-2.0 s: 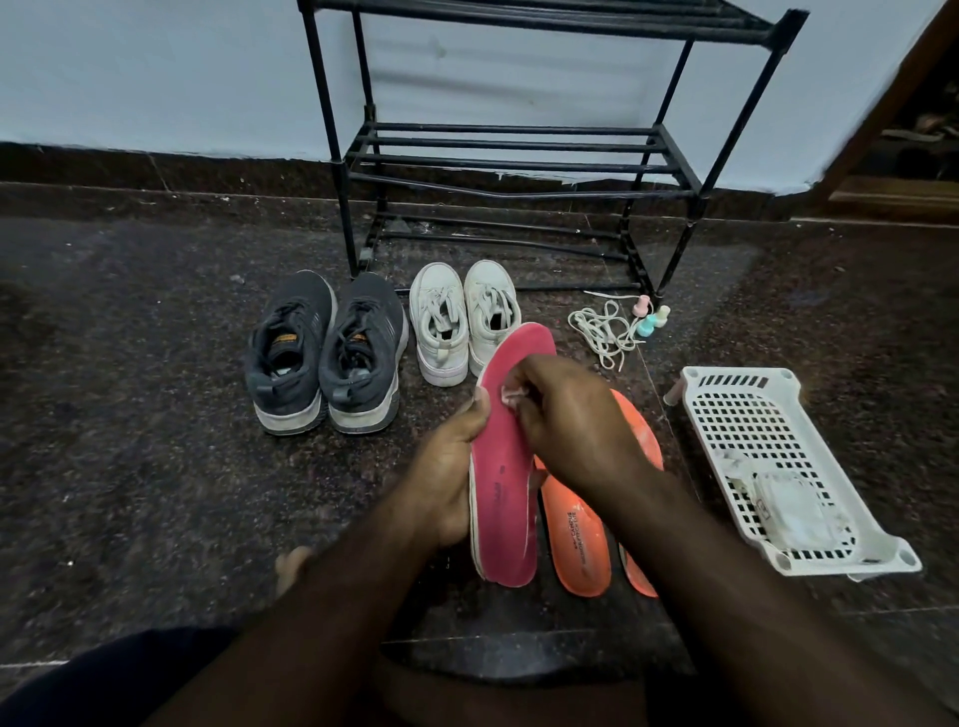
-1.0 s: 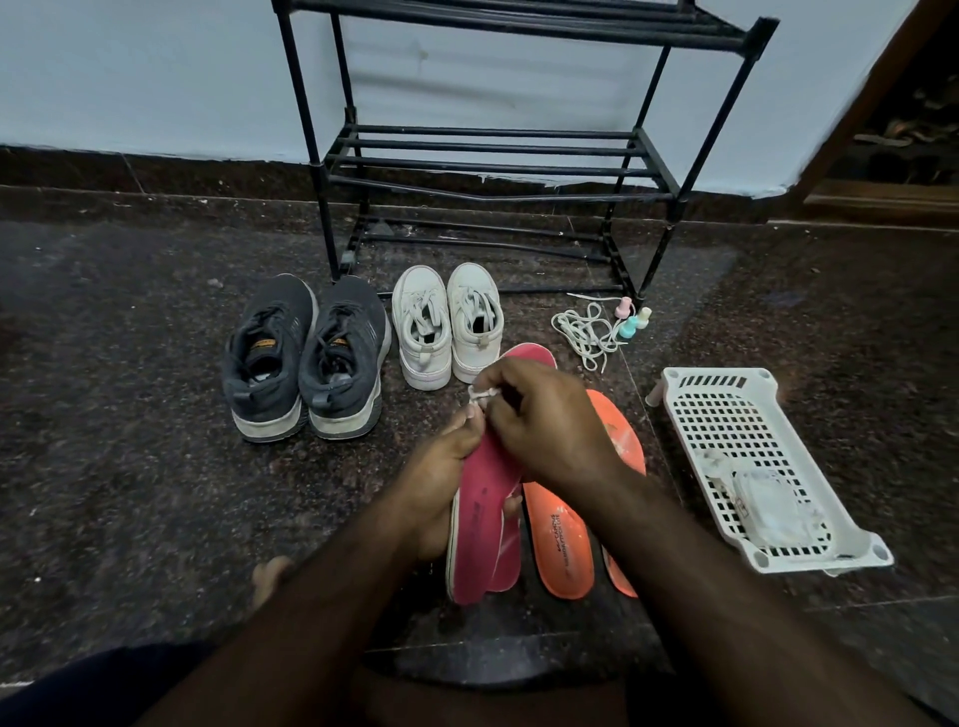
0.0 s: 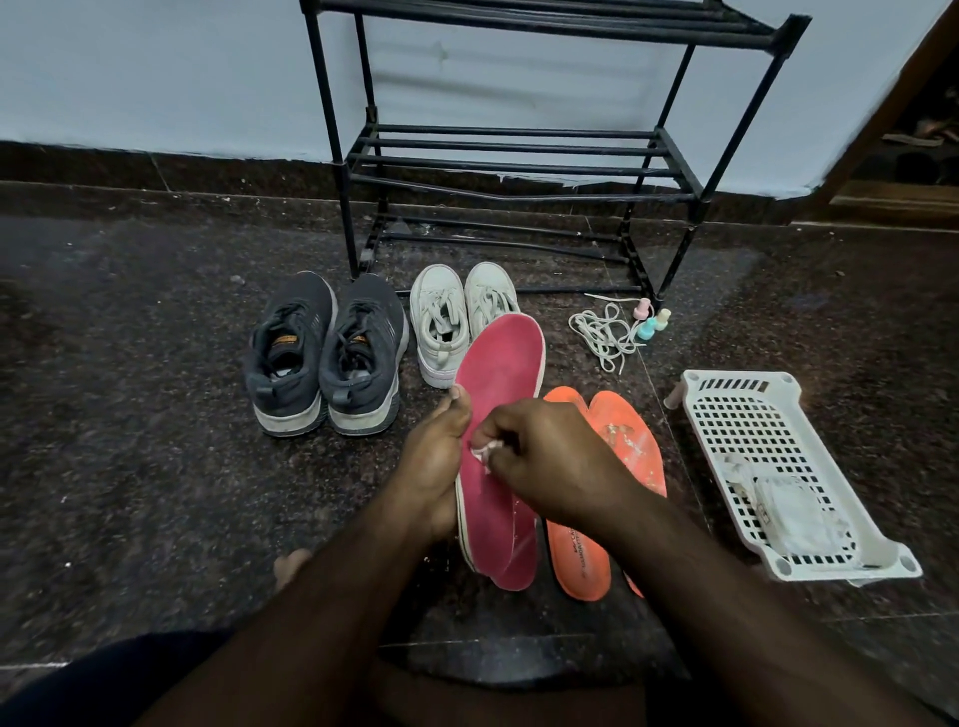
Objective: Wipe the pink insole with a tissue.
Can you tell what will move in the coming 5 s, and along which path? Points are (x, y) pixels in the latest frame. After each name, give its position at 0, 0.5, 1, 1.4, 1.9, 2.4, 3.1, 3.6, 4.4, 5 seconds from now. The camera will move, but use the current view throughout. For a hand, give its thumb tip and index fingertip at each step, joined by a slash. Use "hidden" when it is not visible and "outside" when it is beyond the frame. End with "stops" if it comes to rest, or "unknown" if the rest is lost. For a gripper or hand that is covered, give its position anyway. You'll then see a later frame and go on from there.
pink insole: (496, 444) (483, 424) (466, 419) (447, 404) (464, 420) (465, 418) (489, 440) (501, 474) (499, 500) (428, 493)
crumpled white tissue: (484, 453) (477, 445) (458, 481) (465, 490) (471, 438) (471, 442) (507, 400) (515, 411) (504, 408) (546, 435)
left hand: (469, 387)/(501, 389) (447, 376)/(495, 394) (434, 362)/(477, 382) (410, 360)/(471, 374) (441, 370)/(501, 389) (428, 378)/(502, 405) (471, 391)/(509, 394) (511, 416)/(530, 404) (506, 417)/(522, 399) (417, 432)/(425, 428)
right hand: (499, 446)/(474, 443) (495, 444)/(472, 435) (466, 487)/(449, 483) (473, 493)/(453, 488) (494, 444)/(468, 435) (474, 457)/(459, 436) (515, 413)/(509, 404) (543, 408)/(523, 403) (529, 405)/(516, 400) (548, 440)/(543, 426)

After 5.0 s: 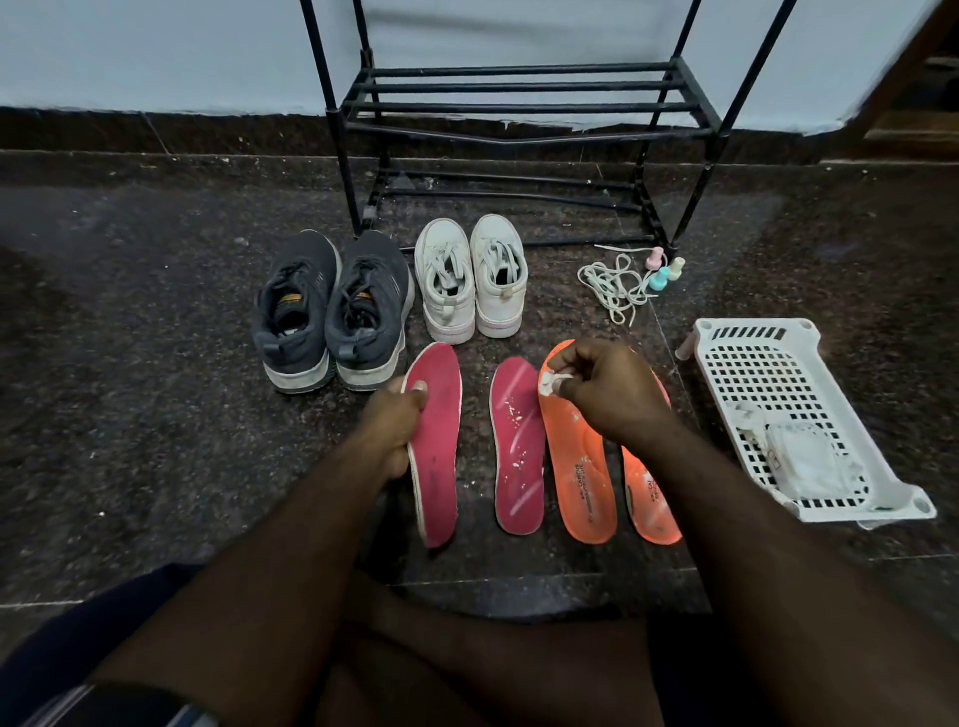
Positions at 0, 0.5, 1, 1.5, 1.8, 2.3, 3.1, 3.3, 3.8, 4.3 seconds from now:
pink insole: (517, 445) (517, 445) (517, 445) (517, 445) (517, 445) (513, 437) (501, 456) (500, 453) (503, 457) (505, 460)
crumpled white tissue: (551, 384) (549, 395) (549, 398) (553, 401) (558, 399) (562, 384) (499, 376) (492, 391) (482, 393) (516, 354)
left hand: (424, 386)/(432, 383) (429, 426)/(404, 392) (441, 469)/(435, 405) (441, 427)/(445, 399) (498, 430)/(488, 426) (490, 426)/(500, 411) (470, 345)/(542, 357) (478, 344)/(546, 367) (478, 352)/(542, 373) (488, 360)/(549, 376)
right hand: (553, 388)/(548, 374) (556, 399)/(548, 387) (552, 403)/(547, 391) (559, 405)/(552, 393) (568, 403)/(557, 392) (569, 393)/(564, 377) (517, 376)/(500, 362) (502, 391)/(485, 382) (497, 392)/(482, 387) (532, 361)/(520, 358)

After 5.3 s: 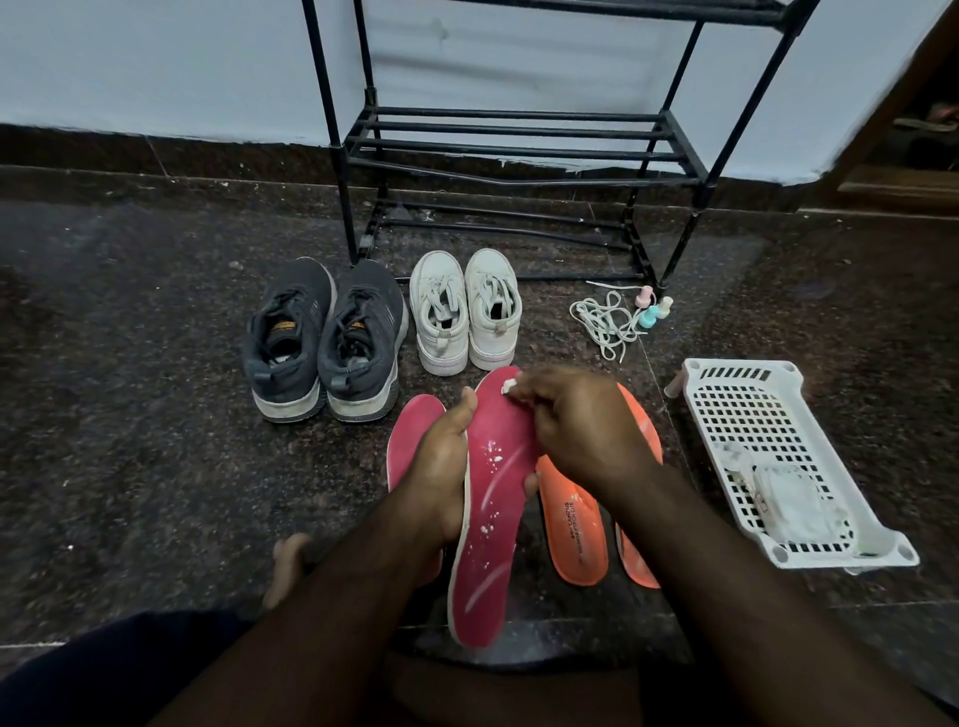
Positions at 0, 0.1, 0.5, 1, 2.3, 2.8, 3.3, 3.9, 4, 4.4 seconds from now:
pink insole: (494, 504) (495, 505) (494, 505) (490, 503) (495, 496) (496, 494) (492, 489) (488, 480) (485, 473) (490, 443)
crumpled white tissue: (509, 387) (507, 401) (513, 400) (489, 415) (499, 406) (487, 431) (480, 456) (473, 454) (474, 458) (499, 414)
left hand: (478, 387)/(539, 409) (481, 389)/(539, 412) (481, 388)/(541, 412) (476, 387)/(540, 410) (468, 383)/(548, 408) (471, 375)/(540, 412) (456, 372)/(536, 411) (440, 368)/(527, 408) (436, 363)/(526, 405) (477, 376)/(535, 391)
right hand: (539, 401)/(508, 392) (521, 406)/(504, 394) (527, 412)/(509, 405) (503, 418)/(489, 409) (514, 408)/(499, 399) (496, 427)/(477, 421) (500, 447)/(475, 447) (489, 450)/(466, 446) (488, 451)/(465, 448) (515, 407)/(497, 397)

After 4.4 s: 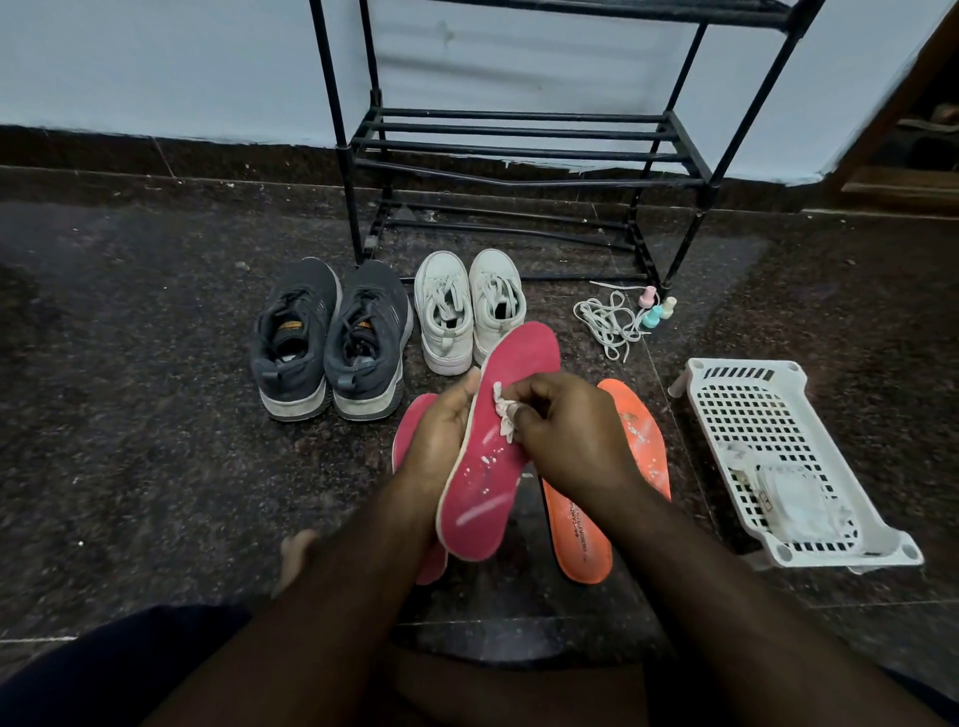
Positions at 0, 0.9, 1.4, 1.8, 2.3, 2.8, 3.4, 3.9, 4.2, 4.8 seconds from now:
pink insole: (496, 441) (502, 427) (502, 425) (495, 420) (482, 408) (479, 405) (489, 375) (477, 377) stops
crumpled white tissue: (505, 412) (488, 436) (490, 433) (481, 444) (462, 456) (474, 440) (492, 440) (470, 460) (465, 461) (486, 453)
left hand: (483, 375)/(540, 390) (474, 377)/(532, 401) (471, 379)/(542, 402) (459, 377)/(527, 399) (445, 366)/(522, 393) (437, 368)/(513, 390) (468, 383)/(531, 396) (457, 378)/(519, 399) (455, 376)/(516, 399) (460, 381)/(519, 394)
right hand: (520, 405)/(502, 395) (498, 434)/(483, 424) (503, 433)/(485, 432) (496, 443)/(478, 445) (480, 453)/(461, 456) (484, 437)/(468, 435) (501, 440)/(484, 435) (489, 457)/(473, 461) (476, 457)/(462, 462) (499, 460)/(478, 458)

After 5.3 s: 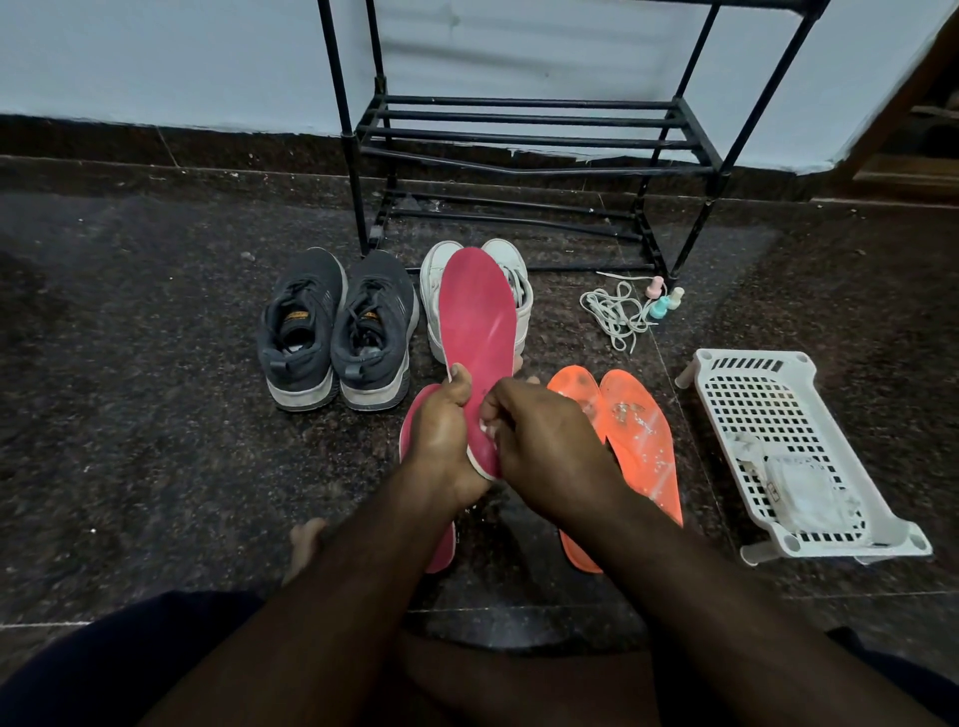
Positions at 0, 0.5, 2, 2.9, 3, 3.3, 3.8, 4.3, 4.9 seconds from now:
pink insole: (479, 364) (476, 369) (474, 370) (472, 372) (477, 371) (477, 372) (511, 393) (522, 430) (521, 429)
crumpled white tissue: (487, 427) (479, 450) (489, 455) (479, 462) (478, 457) (487, 469) (523, 396) (542, 370) (533, 382)
left hand: (467, 370)/(535, 385) (460, 372)/(519, 386) (455, 371)/(514, 377) (459, 365)/(520, 384) (465, 371)/(524, 387) (466, 369)/(521, 388) (509, 392)/(540, 394) (508, 384)/(545, 396) (507, 384)/(546, 400)
right hand: (493, 419)/(486, 426) (494, 444)/(481, 439) (507, 451)/(485, 448) (486, 460)/(476, 450) (493, 442)/(480, 434) (504, 456)/(487, 454) (545, 397)/(533, 391) (561, 374)/(550, 373) (555, 384)/(546, 385)

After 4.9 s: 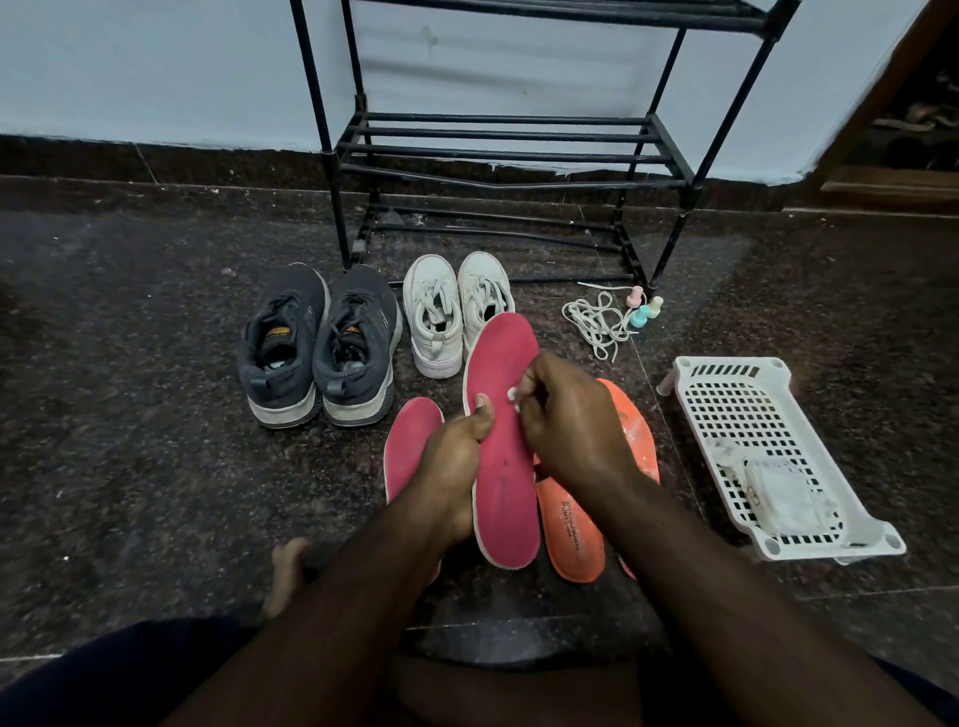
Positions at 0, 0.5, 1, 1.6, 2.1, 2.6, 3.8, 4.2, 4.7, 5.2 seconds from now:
pink insole: (503, 441) (503, 446) (498, 444) (504, 448) (500, 447) (497, 445) (503, 449) (499, 467) (503, 477) (504, 482)
crumpled white tissue: (514, 394) (504, 415) (530, 383) (503, 401) (485, 417) (481, 454) (485, 435) (497, 408) (491, 416) (514, 391)
left hand: (488, 396)/(527, 411) (492, 399)/(530, 417) (490, 391)/(521, 398) (472, 392)/(528, 405) (469, 389)/(520, 406) (464, 387)/(519, 415) (477, 398)/(510, 412) (474, 382)/(532, 402) (473, 390)/(534, 417) (485, 393)/(542, 426)
right hand: (536, 396)/(526, 397) (522, 411)/(511, 414) (537, 383)/(534, 370) (519, 407)/(503, 403) (504, 432)/(482, 422) (493, 458)/(472, 459) (504, 434)/(486, 428) (510, 415)/(498, 409) (512, 418)/(496, 413) (538, 397)/(522, 391)

